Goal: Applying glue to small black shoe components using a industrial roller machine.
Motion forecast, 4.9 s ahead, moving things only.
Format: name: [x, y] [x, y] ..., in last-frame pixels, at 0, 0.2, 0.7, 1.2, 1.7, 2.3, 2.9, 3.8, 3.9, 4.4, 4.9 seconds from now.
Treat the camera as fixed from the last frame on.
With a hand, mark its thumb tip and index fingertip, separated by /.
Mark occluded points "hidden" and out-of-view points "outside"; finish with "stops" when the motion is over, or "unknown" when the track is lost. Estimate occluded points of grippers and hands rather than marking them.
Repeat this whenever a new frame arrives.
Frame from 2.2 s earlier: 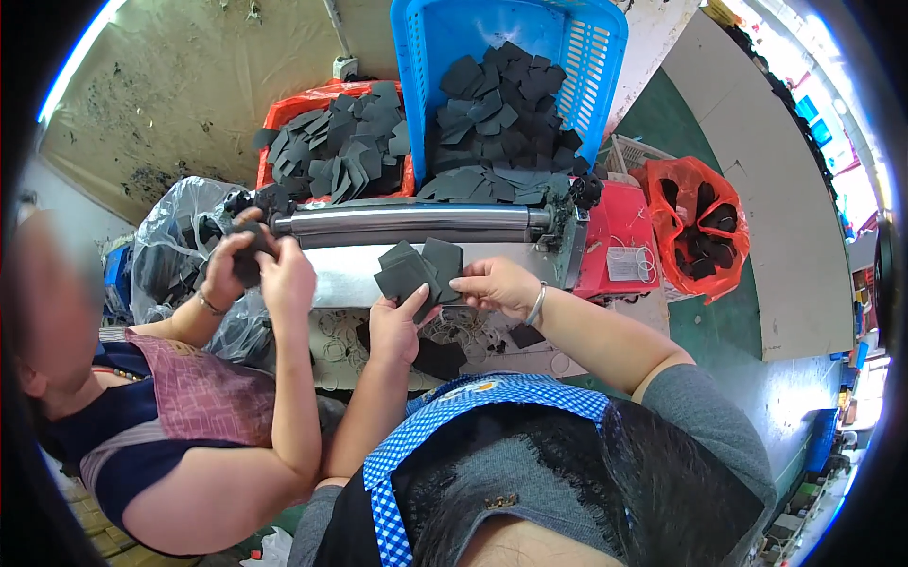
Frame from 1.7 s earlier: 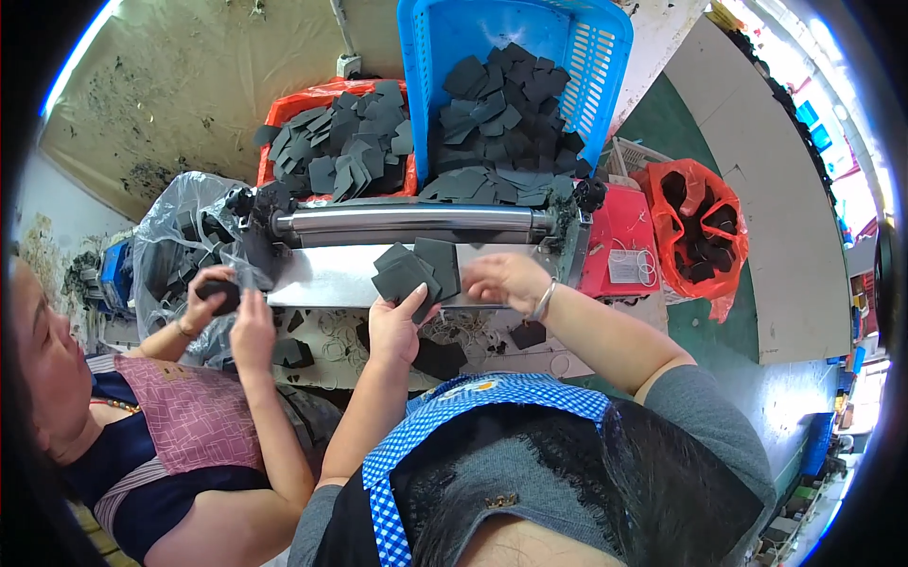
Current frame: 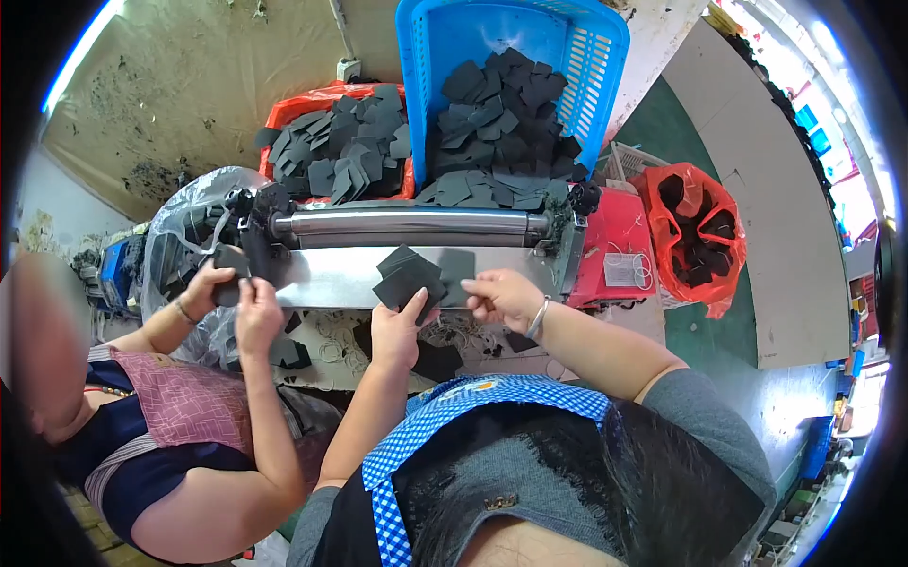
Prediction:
small fan of black shoe pieces: [410, 281] [430, 285] [430, 284] [427, 281] [423, 282] [408, 285] hidden hidden hidden hidden hidden
handful of black shoe pieces: hidden hidden hidden hidden hidden hidden [480, 187] [457, 195] [456, 167] [553, 84] hidden
black shoe piece: [457, 269] [482, 247] hidden hidden hidden hidden hidden hidden hidden hidden hidden
left hand: [425, 291]/[423, 281] [435, 297]/[434, 286] [433, 298]/[429, 289] [432, 292]/[427, 285] [427, 290]/[424, 283] [429, 290]/[428, 287] [409, 314]/[404, 310] [407, 390]/[403, 392] [404, 387]/[400, 389] [407, 381]/[403, 383] [387, 373]/[376, 370]
right hand: [473, 274]/[473, 285] [472, 271]/[472, 281] [474, 274]/[476, 283] [468, 279]/[471, 287] [475, 272]/[476, 284] [477, 263]/[478, 278] [490, 241]/[491, 237] [475, 190]/[445, 184] [478, 167]/[456, 147] [565, 97]/[572, 96] [596, 84]/[598, 83]

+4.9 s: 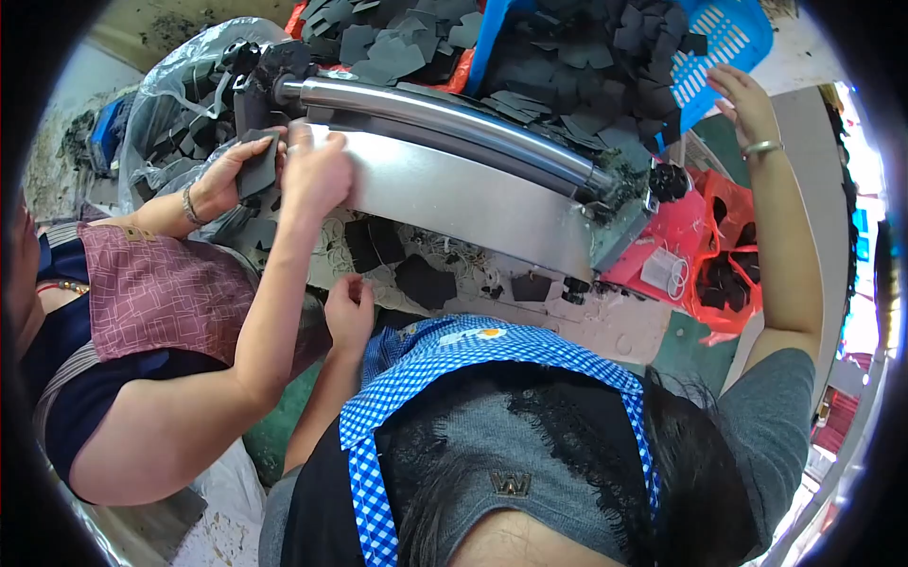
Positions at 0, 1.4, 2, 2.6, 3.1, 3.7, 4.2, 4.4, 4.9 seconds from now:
thick stack of black shoe pieces: [424, 282] [433, 286] [431, 280] [443, 251] [436, 231] [428, 219] [419, 214] [423, 214] [430, 217]
black shoe piece: hidden hidden hidden hidden hidden hidden [469, 219] [509, 189] hidden
left hand: [369, 285]/[358, 278] [435, 306]/[411, 264] [432, 323]/[419, 249] [445, 269]/[459, 245] [456, 257]/[455, 234] [439, 234]/[440, 214] stops
right hand: [719, 70]/[717, 69] [501, 311]/[506, 305] [436, 305]/[449, 265] [489, 260]/[480, 240] [479, 238]/[481, 242] [485, 225]/[485, 235] [494, 214]/[492, 230] [514, 193]/[508, 207] [505, 209]/[510, 223]

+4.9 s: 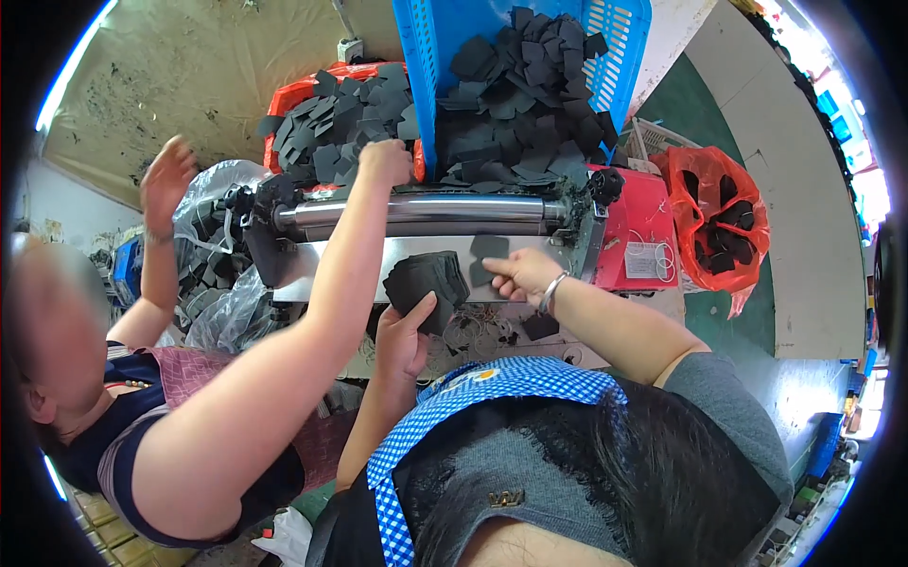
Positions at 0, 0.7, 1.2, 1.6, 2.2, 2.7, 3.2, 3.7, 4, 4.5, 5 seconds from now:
thick stack of black shoe pieces: [426, 288] [433, 289] [425, 287] [435, 284] [419, 289] [413, 309] [417, 287] [437, 290] [426, 284] [443, 288] [447, 290]
left hand: [433, 297]/[431, 284] [429, 296]/[424, 279] [432, 294]/[432, 280] [434, 293]/[434, 281] [429, 297]/[428, 287] [420, 317]/[416, 305] [342, 161]/[338, 166] [437, 285]/[441, 269] [424, 297]/[415, 279] [439, 301]/[436, 284] [440, 303]/[435, 280]
right hand: [487, 262]/[495, 272] [493, 242]/[496, 254] [484, 259]/[494, 270] [478, 271]/[483, 280] [476, 184]/[485, 179] [497, 99]/[497, 100] [484, 267]/[484, 278] [469, 291]/[477, 291] [481, 265]/[487, 275] [476, 290]/[485, 297] [475, 284]/[490, 291]

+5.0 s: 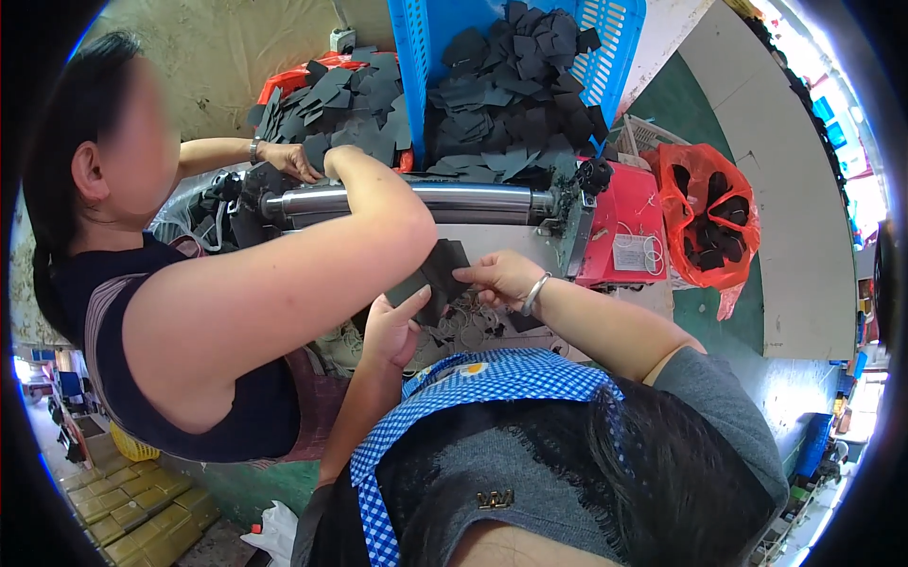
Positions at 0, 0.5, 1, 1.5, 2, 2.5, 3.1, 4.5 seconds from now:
thick stack of black shoe pieces: [434, 279] [417, 286] [412, 280] stops
right hand: [463, 274]/[477, 281] [476, 249]/[476, 262] [464, 266]/[475, 273] [467, 250]/[473, 261] [476, 234]/[479, 245] [473, 240]/[478, 248] [460, 264]/[467, 269] [476, 246]/[481, 257]

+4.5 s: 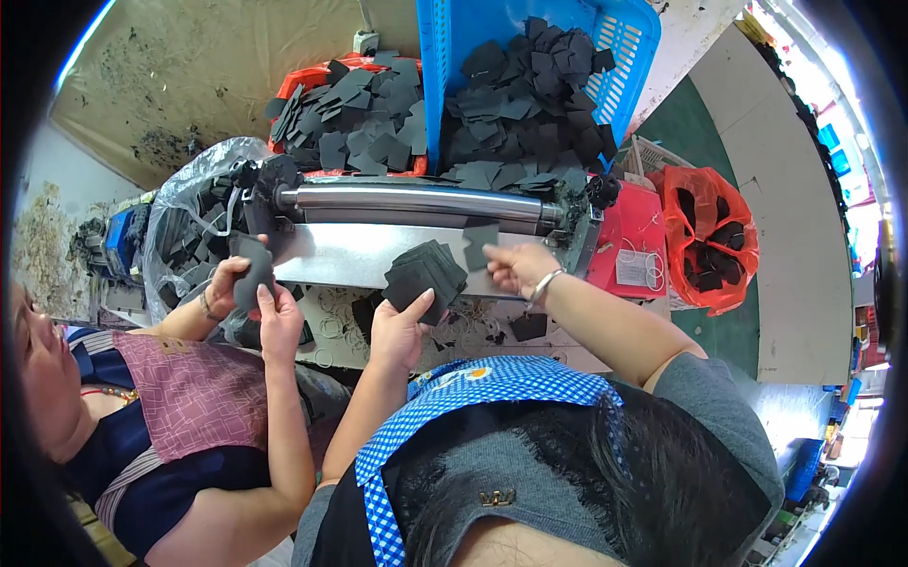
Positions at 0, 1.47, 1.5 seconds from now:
right hand: [483, 253]/[487, 264] [470, 267]/[475, 277] [475, 259]/[480, 269]

